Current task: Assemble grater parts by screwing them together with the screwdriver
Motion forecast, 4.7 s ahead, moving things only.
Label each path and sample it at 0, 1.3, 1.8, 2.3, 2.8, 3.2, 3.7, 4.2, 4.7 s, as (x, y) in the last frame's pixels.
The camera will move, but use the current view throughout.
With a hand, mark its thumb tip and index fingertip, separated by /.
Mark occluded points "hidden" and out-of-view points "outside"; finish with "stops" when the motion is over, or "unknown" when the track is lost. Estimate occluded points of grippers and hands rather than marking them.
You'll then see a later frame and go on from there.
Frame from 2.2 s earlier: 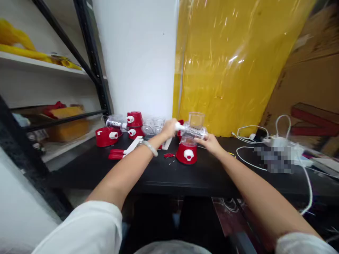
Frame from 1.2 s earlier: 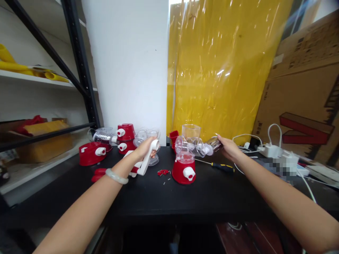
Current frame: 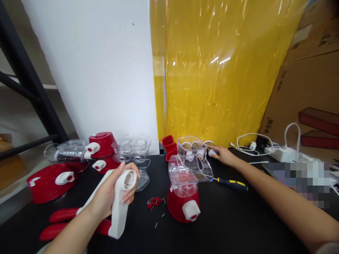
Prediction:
white crank handle with red grip: (119, 206) (140, 210) (137, 215) (129, 233) (133, 219) stops
metal grater drum with white ends: (212, 150) hidden hidden hidden (222, 170) stops
clear plastic grater housing: (189, 167) (189, 167) (189, 167) (189, 167) (189, 172) (189, 176) (190, 172) (195, 171) (244, 211)
red grater base with white knob: (183, 202) (183, 202) (183, 202) (183, 202) (187, 202) (187, 201) (186, 200) (187, 197) (187, 192)
left hand: (128, 164)/(138, 178) (156, 187)/(148, 180) (157, 197)/(152, 188) (159, 194)/(153, 181) (196, 219)/(176, 197) (194, 217)/(175, 203) (194, 216)/(175, 201) (193, 219)/(175, 196) (203, 228)/(179, 171)
right hand: (210, 154)/(207, 146) (202, 169)/(201, 149) (204, 173)/(203, 149) (195, 161)/(195, 133) (175, 150)/(182, 141) (181, 152)/(180, 143) (180, 151)/(178, 142) (191, 154)/(175, 125) (222, 185)/(215, 162)

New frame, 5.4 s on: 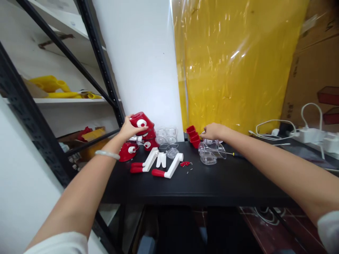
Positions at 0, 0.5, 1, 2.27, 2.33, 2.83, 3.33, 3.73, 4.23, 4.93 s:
red grater base with white knob: (141, 123) (151, 116) (162, 108) (146, 120) stops
black and yellow screwdriver: (231, 154) (231, 154) (231, 154) (231, 154) (231, 154) (231, 154) (231, 154) (231, 154) (231, 154) (239, 154)
left hand: (147, 128)/(133, 116) (152, 121)/(148, 107) (156, 110)/(157, 106) (151, 124)/(141, 122) stops
right hand: (200, 136)/(206, 136) (183, 127)/(185, 114) (160, 118)/(168, 106) (185, 125)/(182, 117) (185, 124)/(182, 117) (186, 124)/(184, 118) (184, 125)/(181, 121) (187, 138)/(188, 135) (192, 146)/(194, 138) (246, 156)/(246, 153)

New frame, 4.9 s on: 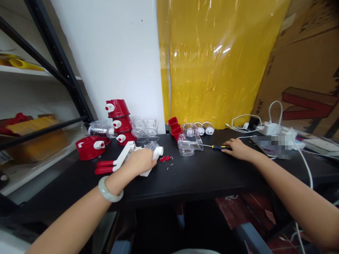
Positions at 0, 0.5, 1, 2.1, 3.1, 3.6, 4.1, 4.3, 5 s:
white crank handle with red grip: (152, 159) (151, 151) (156, 139) (154, 139) (157, 142) (155, 142) (154, 142) (155, 142) (152, 140)
clear plastic grater housing: (189, 144) (189, 144) (189, 141) (200, 130) stops
black and yellow screwdriver: (217, 147) (236, 138) (195, 107) (215, 113) (191, 140) (190, 138) (188, 137) (189, 136) (186, 134)
left hand: (156, 158)/(150, 160) (157, 149)/(149, 150) (160, 135)/(156, 137) (158, 135)/(157, 134) (159, 144)/(158, 141) (158, 143)/(155, 142) (156, 143)/(154, 142) (156, 143)/(154, 141) (155, 140)/(153, 136)
right hand: (223, 149)/(223, 146) (243, 143)/(244, 140) (192, 121)/(194, 121) (214, 119)/(215, 117) (191, 142)/(199, 143) (195, 142)/(194, 138) (196, 139)/(195, 134) (204, 127)/(201, 130) (203, 128)/(204, 131)

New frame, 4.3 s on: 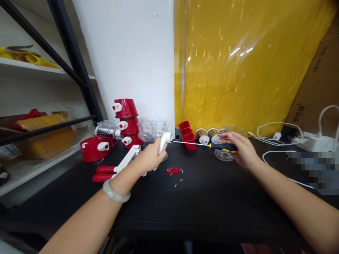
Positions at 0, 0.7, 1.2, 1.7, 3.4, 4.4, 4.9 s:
black and yellow screwdriver: (206, 145) (202, 142) (204, 141) (203, 140) hidden (203, 139) (207, 138)
left hand: (164, 149)/(162, 147) (162, 146)/(161, 141) (163, 147)/(161, 145) (161, 144)/(160, 142) (160, 143)/(159, 140) (161, 144)/(160, 143) (163, 146)/(161, 146)

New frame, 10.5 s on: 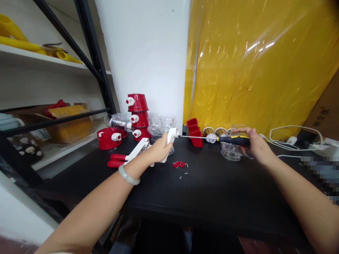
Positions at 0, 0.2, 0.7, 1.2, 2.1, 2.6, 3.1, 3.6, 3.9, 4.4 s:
right hand: (246, 129)/(234, 132) (236, 135)/(235, 129) (238, 135)/(241, 127) (240, 135)/(240, 128) (240, 135)/(242, 126) (238, 138)/(239, 127) (239, 135)/(242, 125) stops

